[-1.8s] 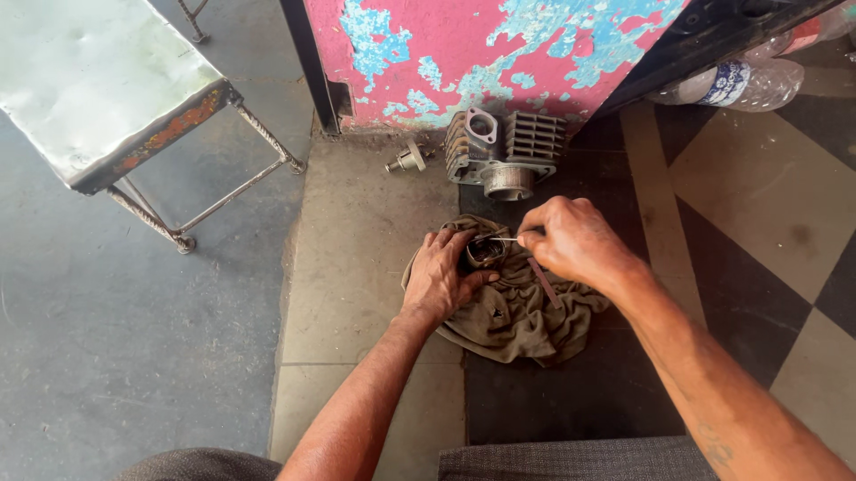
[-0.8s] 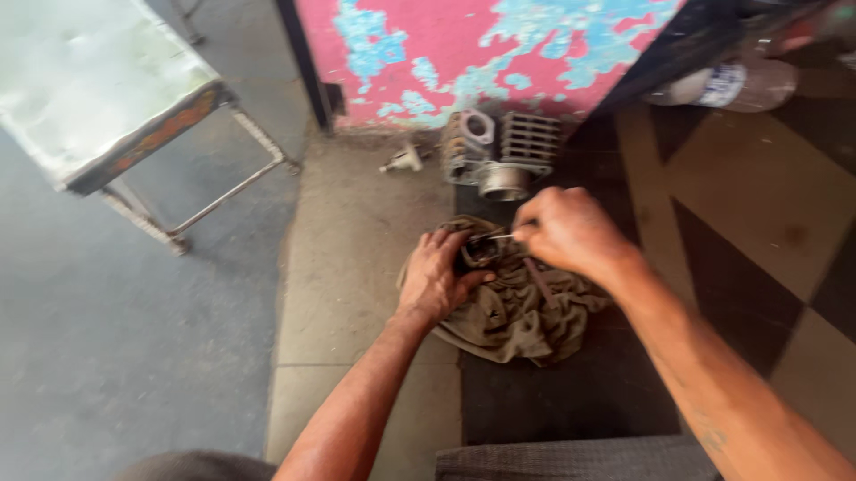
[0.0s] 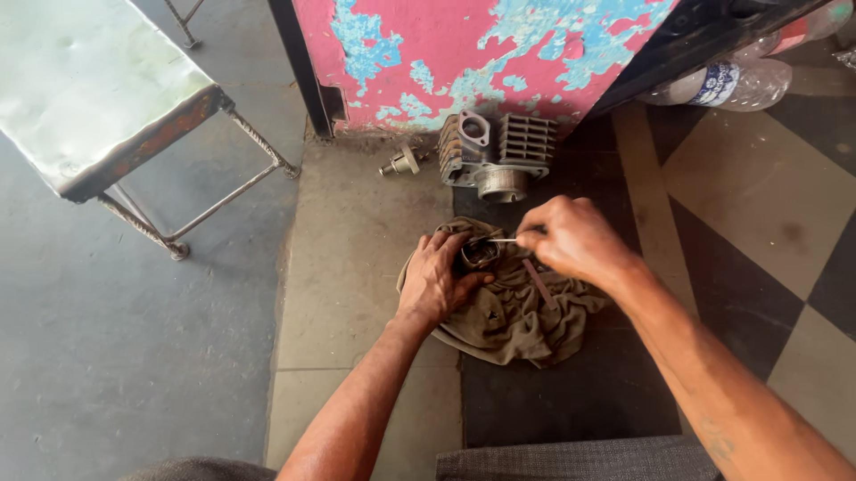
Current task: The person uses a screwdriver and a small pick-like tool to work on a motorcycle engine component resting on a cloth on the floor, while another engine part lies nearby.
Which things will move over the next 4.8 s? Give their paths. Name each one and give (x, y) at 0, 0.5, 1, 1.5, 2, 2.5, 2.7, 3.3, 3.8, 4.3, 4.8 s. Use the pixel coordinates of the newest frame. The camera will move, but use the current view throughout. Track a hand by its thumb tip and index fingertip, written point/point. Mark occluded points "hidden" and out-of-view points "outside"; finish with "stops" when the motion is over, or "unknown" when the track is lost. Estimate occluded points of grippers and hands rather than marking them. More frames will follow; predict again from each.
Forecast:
green-handled screwdriver: (516, 240) (507, 246) (503, 246) (495, 247) (494, 248) (502, 251) (543, 233) (555, 275) (529, 278) (532, 276) (524, 276)
small dark metal piston: (479, 253) (482, 253) (483, 252) (480, 254) (481, 254) (480, 254) (486, 250) (496, 260) stops
left hand: (488, 279)/(470, 232) (491, 281)/(471, 232) (491, 280)/(472, 230) (491, 281)/(470, 231) (493, 281)/(473, 230) (492, 281)/(470, 231) (492, 282)/(472, 234) (474, 272)/(496, 230) (474, 271)/(493, 227) stops
right hand: (520, 240)/(519, 235) (514, 247)/(513, 240) (511, 247)/(509, 241) (495, 244)/(493, 242) (494, 241)/(494, 240) (512, 248)/(511, 241) (546, 238)/(546, 228) (555, 283)/(552, 273) (542, 288)/(541, 285) (529, 288)/(528, 278) (534, 286)/(533, 276)

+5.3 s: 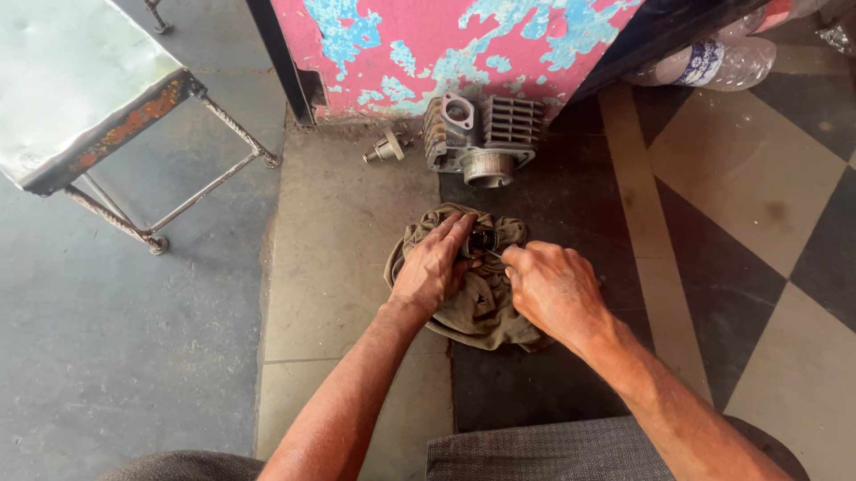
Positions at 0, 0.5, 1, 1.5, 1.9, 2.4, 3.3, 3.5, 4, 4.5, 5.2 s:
green-handled screwdriver: (504, 259) (512, 257) (511, 258) (514, 260) (518, 264) (507, 261) (511, 264) (521, 267) (518, 270) (514, 264) (513, 271)

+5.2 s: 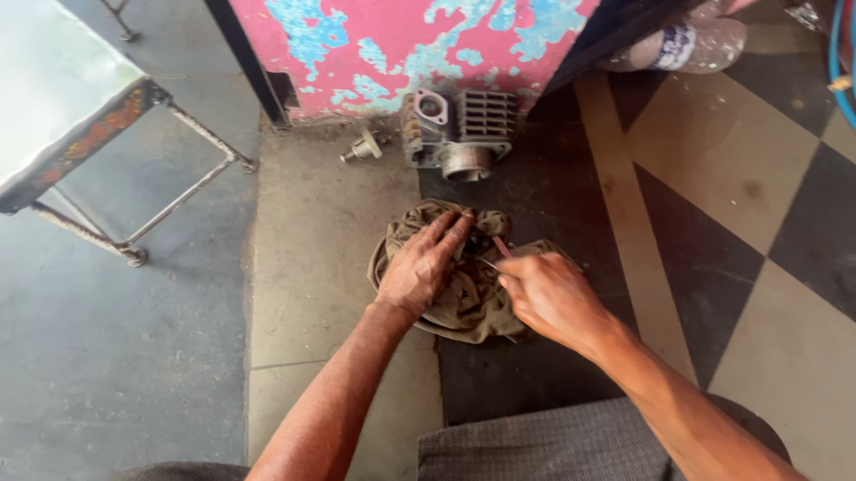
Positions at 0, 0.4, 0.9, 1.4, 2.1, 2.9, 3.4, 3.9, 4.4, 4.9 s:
green-handled screwdriver: (499, 269) (505, 270) (500, 271) (496, 264) (500, 268) (508, 258) (507, 257) (508, 258) (511, 259) (509, 251)
right hand: (507, 274)/(504, 272) (508, 277)/(510, 277) (503, 276)/(501, 269) (509, 278)/(512, 283) (501, 273)/(499, 268) (515, 264)/(511, 261) (523, 260)/(518, 263) (525, 261)/(519, 262) (533, 258)/(525, 263) (515, 263)/(520, 266)

